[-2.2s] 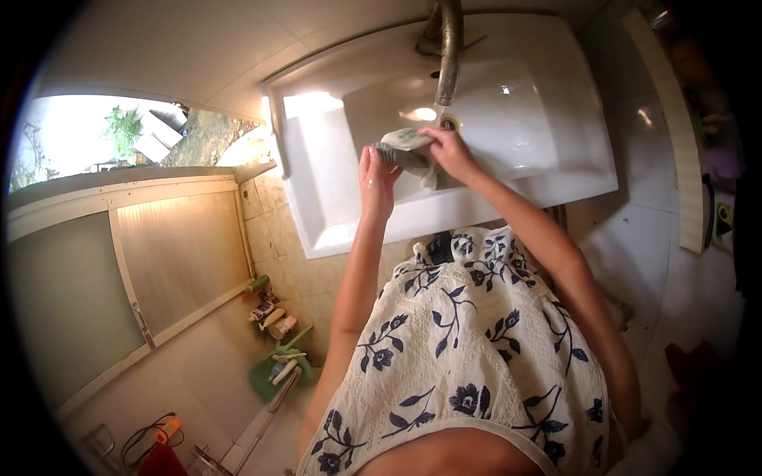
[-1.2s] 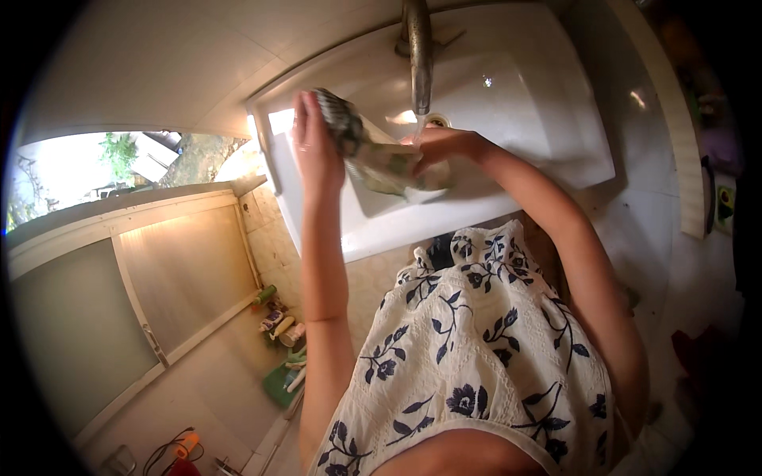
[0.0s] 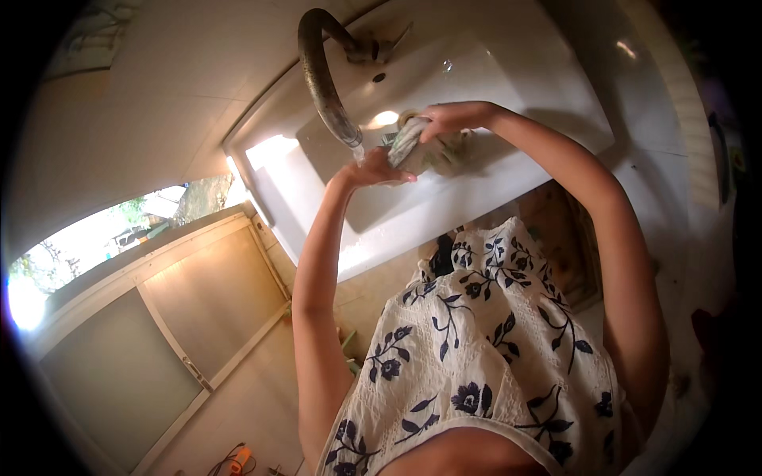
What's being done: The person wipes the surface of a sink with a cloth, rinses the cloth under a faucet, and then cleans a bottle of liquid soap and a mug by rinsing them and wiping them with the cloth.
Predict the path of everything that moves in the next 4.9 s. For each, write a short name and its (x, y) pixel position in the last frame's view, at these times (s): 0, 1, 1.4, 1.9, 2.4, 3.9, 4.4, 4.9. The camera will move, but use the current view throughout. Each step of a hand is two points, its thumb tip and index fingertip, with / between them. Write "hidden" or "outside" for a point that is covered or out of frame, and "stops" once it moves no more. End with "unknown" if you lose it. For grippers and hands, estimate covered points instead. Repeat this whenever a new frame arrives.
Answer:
white and green cloth: (410, 138) (398, 119) (409, 132) (412, 146) (407, 134) (393, 161) (405, 145) (393, 129)
left hand: (414, 179)/(402, 153) (395, 133)/(384, 133) (409, 135)/(401, 123) (390, 137)/(400, 129) (411, 146)/(394, 130) (400, 157)/(394, 160) (395, 142)/(389, 127) (382, 118)/(381, 115)
right hand: (427, 144)/(418, 138) (392, 140)/(378, 132) (387, 108)/(381, 119) (397, 122)/(384, 123) (422, 132)/(413, 129) (400, 152)/(379, 153) (416, 148)/(413, 146) (425, 103)/(411, 140)

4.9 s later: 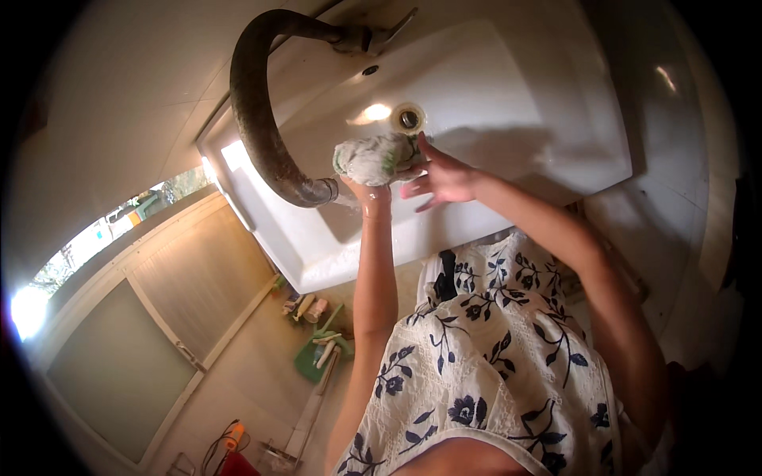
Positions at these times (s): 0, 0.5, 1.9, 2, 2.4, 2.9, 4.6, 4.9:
white and green cloth: (376, 159) (375, 146) (344, 144) (344, 156) (360, 182) (332, 157) (342, 177) (355, 163)
left hand: (363, 145)/(363, 139) (366, 154)/(366, 151) (354, 166)/(362, 161) (362, 171)/(374, 170) (352, 174)/(362, 160) (356, 172)/(358, 161) (349, 181)/(351, 170) (380, 176)/(367, 166)
right hand: (421, 132)/(401, 173) (405, 117)/(389, 119) (363, 157)/(365, 160) (367, 165)/(372, 167) (370, 157)/(379, 137) (368, 154)/(369, 160) (467, 130)/(457, 134) (379, 147)/(374, 159)

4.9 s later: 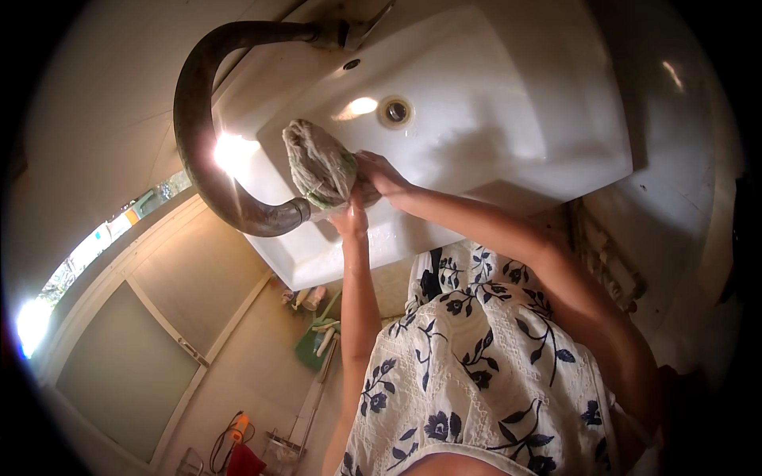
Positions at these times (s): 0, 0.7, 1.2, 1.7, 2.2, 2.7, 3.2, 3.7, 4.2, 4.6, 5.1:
white and green cloth: (323, 167) (346, 157) (358, 189) (370, 208) (368, 181) (362, 167) (335, 170) (342, 163) (313, 162) (328, 192) (355, 186)
left hand: (349, 178)/(337, 168) (357, 179)/(331, 159) (360, 219)/(369, 170) (350, 200)/(378, 194) (367, 198)/(355, 177) (356, 164)/(348, 151) (321, 156)/(327, 157) (314, 162)/(325, 140) (326, 156)/(331, 144) (314, 190)/(325, 173) (339, 170)/(334, 162)
right hand: (344, 148)/(342, 160) (380, 143)/(384, 132) (362, 163)/(333, 153) (347, 164)/(332, 166) (381, 164)/(367, 163) (375, 178)/(366, 170) (386, 120)/(361, 151) (358, 131)/(336, 147) (349, 157)/(355, 145) (332, 186)/(336, 175) (351, 163)/(355, 161)

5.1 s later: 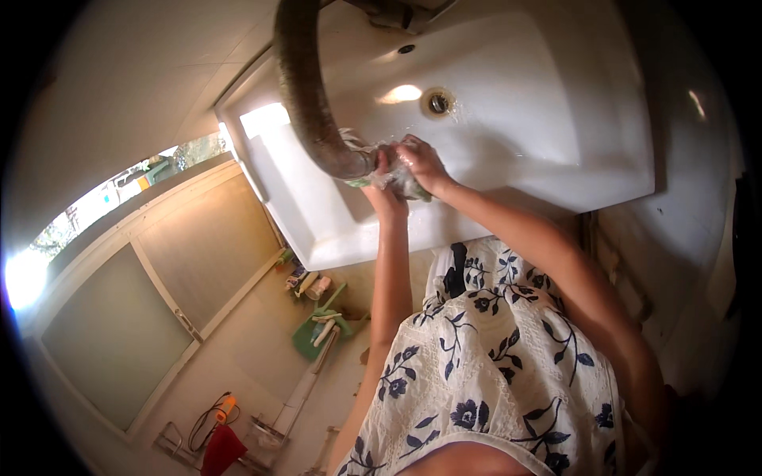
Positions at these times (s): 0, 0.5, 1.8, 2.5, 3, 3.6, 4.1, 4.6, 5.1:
white and green cloth: (391, 174) (402, 150) (402, 155) (399, 195) (402, 144) (406, 186) (429, 176) (437, 179) (458, 162)
left hand: (377, 155)/(373, 147) (386, 161)/(382, 143) (452, 186)/(374, 132) (368, 162)/(366, 155) (417, 158)/(379, 131) (375, 158)/(381, 152) (382, 167)/(415, 144) (389, 174)/(409, 157) (432, 147)/(429, 149)
right hand: (390, 151)/(393, 149) (415, 139)/(402, 146) (434, 131)/(402, 132) (359, 165)/(367, 149) (396, 151)/(401, 122) (382, 155)/(383, 141) (426, 141)/(414, 146) (443, 143)/(438, 142) (437, 125)/(432, 119)

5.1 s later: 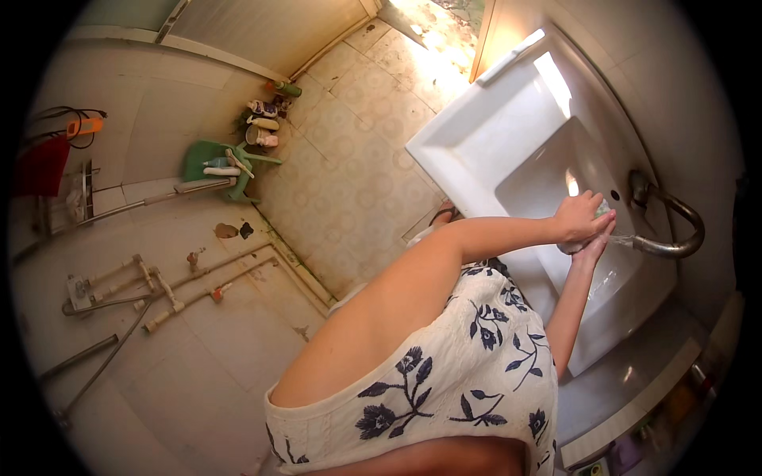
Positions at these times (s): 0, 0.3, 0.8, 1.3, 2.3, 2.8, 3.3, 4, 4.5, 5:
white and green cloth: (586, 231) (589, 236) (566, 218) (560, 203) (534, 209) (457, 133) (460, 113) (439, 75) stops
metal faucet lever: (644, 219) (644, 219) (644, 219) (644, 219) (630, 205) (593, 49) stops
left hand: (608, 212)/(594, 204) (609, 210)/(601, 210) (592, 180)/(589, 195) (580, 175)/(596, 196) (556, 172)/(568, 194) (476, 92)/(493, 104) (504, 83)/(495, 57) (590, 146)/(595, 139) (580, 165)/(574, 159) (589, 237)/(566, 265)
right hand: (616, 212)/(606, 201) (617, 213)/(606, 199) (610, 215)/(597, 197) (615, 208)/(622, 209) (639, 195)/(633, 200) (556, 186)/(561, 181) (579, 137)/(597, 133) (567, 243)/(559, 224) (521, 311)/(520, 301) (557, 245)/(576, 248)

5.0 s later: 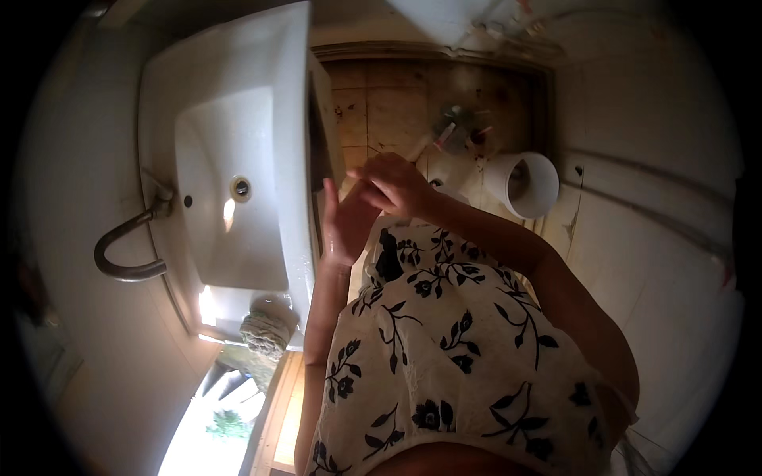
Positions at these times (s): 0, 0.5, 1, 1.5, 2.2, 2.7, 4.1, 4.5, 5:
liquid soap pump bottle: (450, 117) (450, 117) (450, 117) (450, 117) (474, 103) (488, 141) (303, 306) (332, 182) (329, 179)
metal faucet lever: (154, 181) (154, 181) (154, 181) (154, 181) (154, 181) (154, 181) hidden (278, 38) (284, 29)
left hand: (327, 180)/(381, 168) (516, 232)/(512, 238) (547, 229)/(536, 232) (427, 178)/(425, 175) (399, 183)/(399, 179) (483, 169)/(472, 128) (227, 402)/(222, 391) (250, 232)/(246, 218) (236, 242)/(237, 225)
right hand: (363, 201)/(352, 178) (509, 227)/(506, 232) (541, 223)/(534, 222) (500, 164)/(504, 167) (468, 95)/(471, 95) (517, 126)/(521, 122) (218, 227)/(228, 217) (223, 70)/(243, 75) (235, 50)/(242, 58)

